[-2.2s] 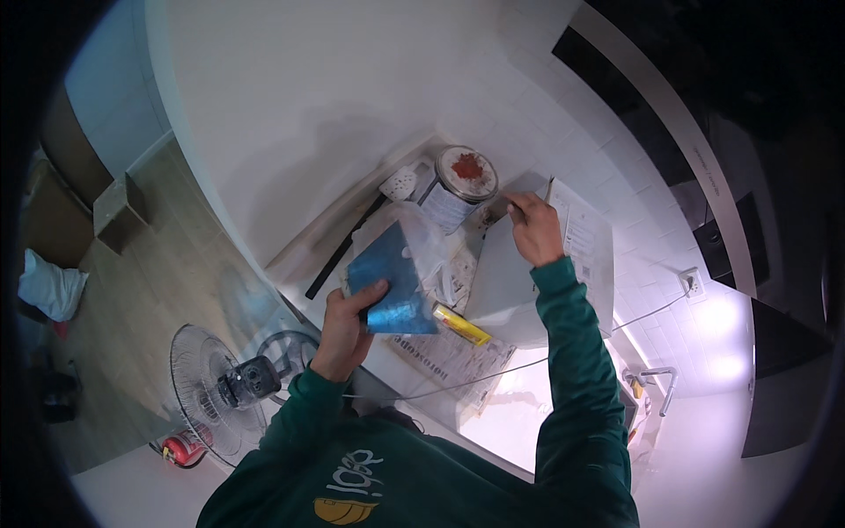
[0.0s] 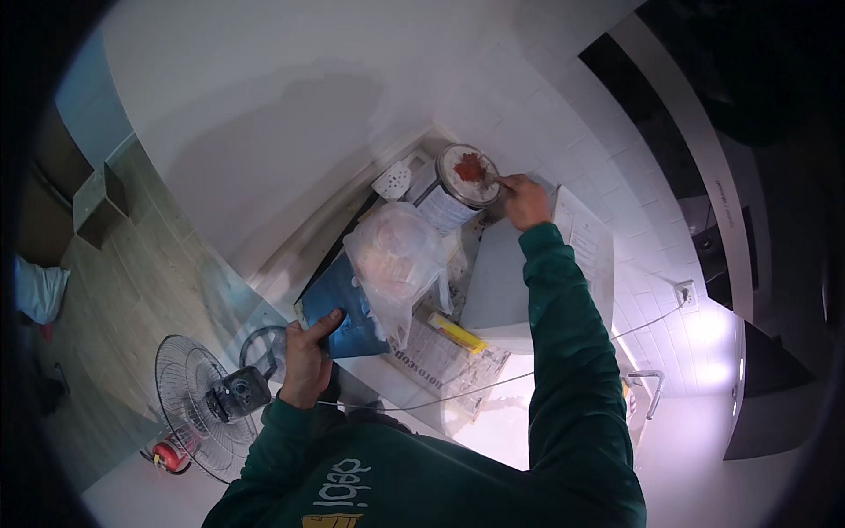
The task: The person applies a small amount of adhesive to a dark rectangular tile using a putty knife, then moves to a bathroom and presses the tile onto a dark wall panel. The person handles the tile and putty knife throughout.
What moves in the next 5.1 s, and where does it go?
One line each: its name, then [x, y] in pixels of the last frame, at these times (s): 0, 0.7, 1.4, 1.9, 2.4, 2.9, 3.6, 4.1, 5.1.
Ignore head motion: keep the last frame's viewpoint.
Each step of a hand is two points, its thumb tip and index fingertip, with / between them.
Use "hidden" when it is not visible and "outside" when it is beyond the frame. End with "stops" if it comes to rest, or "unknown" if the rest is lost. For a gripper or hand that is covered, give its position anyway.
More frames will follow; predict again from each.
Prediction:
blue steel scraper blade with taped edge: [341, 312] [396, 453] outside outside hidden hidden hidden hidden hidden
dark gray steel putty blade: [492, 180] [518, 456] outside outside hidden hidden hidden hidden hidden
left hand: [335, 314]/[337, 300] [404, 467]/[394, 445] outside outside unknown
right hand: [507, 189]/[497, 178] [551, 450]/[541, 430] outside outside unknown

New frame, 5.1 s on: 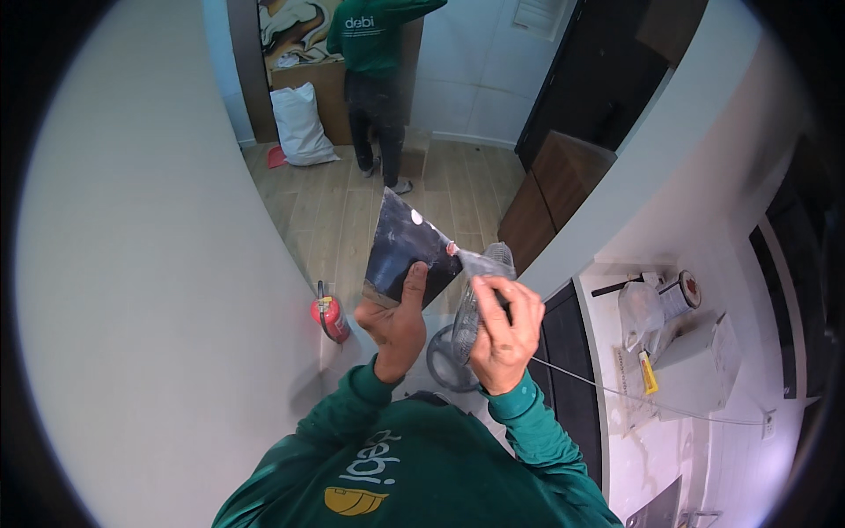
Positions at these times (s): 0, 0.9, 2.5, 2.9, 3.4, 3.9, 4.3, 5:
blue steel scraper blade with taped edge: [408, 251] [341, 229] [283, 89] [236, 93] [206, 95] [179, 110] [138, 135] [93, 184]
dark gray steel putty blade: [483, 275] [412, 240] [319, 96] [261, 80] [213, 86] [182, 102] [142, 131] [97, 176]
left hand: [421, 267]/[414, 262] [341, 234]/[343, 233] [282, 90]/[282, 92] [241, 92]/[238, 94] [211, 93]/[209, 95] [183, 107]/[182, 110] [142, 133]/[140, 136] [93, 183]/[91, 187]
right hand: [486, 314]/[477, 280] [443, 277]/[410, 249] [332, 101]/[320, 95] [275, 80]/[267, 75] [225, 87]/[217, 83] [192, 101]/[186, 99] [151, 128]/[145, 128] [105, 171]/[98, 171]

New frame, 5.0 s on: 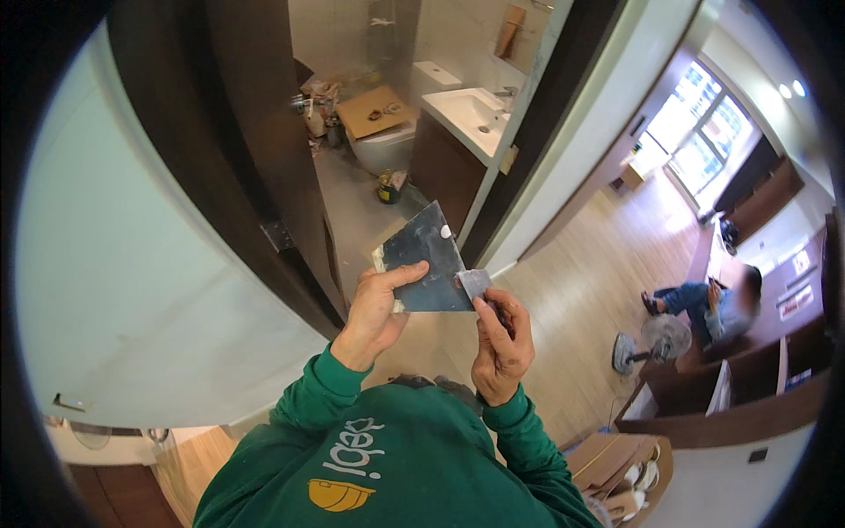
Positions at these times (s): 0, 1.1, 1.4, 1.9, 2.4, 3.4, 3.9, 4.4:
blue steel scraper blade with taped edge: [424, 263] [369, 93] [356, 99] [348, 57] [329, 56] [260, 87] [267, 88] [272, 99]
dark gray steel putty blade: [475, 286] [407, 124] [385, 90] [404, 75] [385, 82] [284, 90] [272, 93] hidden
dark brown door with chrome lever handle: [257, 145] [257, 145] [257, 145] [257, 145] [257, 145] [209, 123] [311, 64] [319, 117]
left hand: [421, 262]/[428, 253] [372, 98]/[369, 95] [355, 98]/[358, 98] [347, 57]/[345, 56] [332, 56]/[330, 57] [265, 85]/[261, 89] [273, 85]/[272, 89] [274, 94]/[278, 102]
right hand: [485, 329]/[477, 299] [426, 141]/[404, 125] [402, 107]/[387, 91] [413, 81]/[406, 69] [389, 75]/[387, 77] [281, 84]/[278, 86] [265, 90]/[264, 93] [234, 66]/[229, 70]

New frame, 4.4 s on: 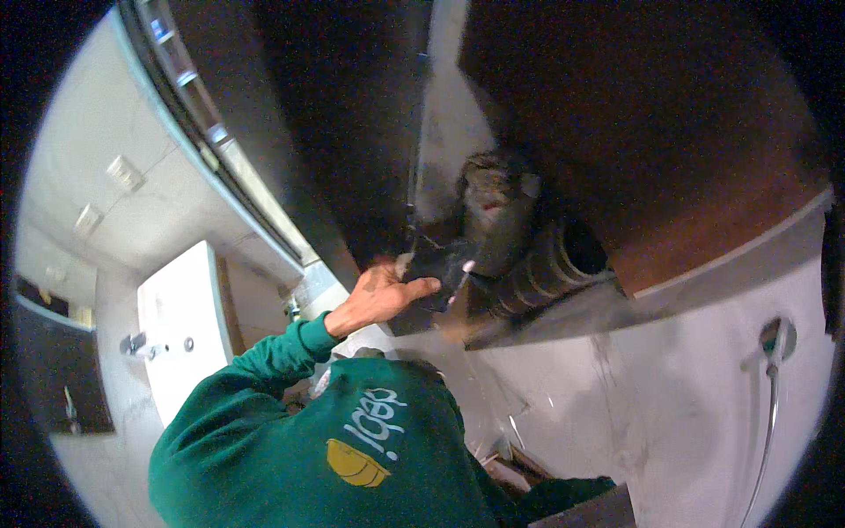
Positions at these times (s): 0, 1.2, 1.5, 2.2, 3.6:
blue steel scraper blade with taped edge: [440, 275] [389, 247] [371, 229] [374, 230] [427, 210]
dark gray steel putty blade: hidden hidden hidden [593, 335] [533, 236]
dark brown door with chrome lever handle: [323, 145] [390, 120] [398, 113] [377, 101] [381, 68]
left hand: [436, 287]/[426, 278] [382, 255]/[389, 228] [364, 233]/[362, 221] [365, 234]/[366, 219] [409, 202]/[416, 198]
right hand: [641, 449]/[652, 433] [668, 354]/[677, 342] [673, 352]/[683, 340] [618, 334]/[621, 319] [551, 268]/[552, 249]

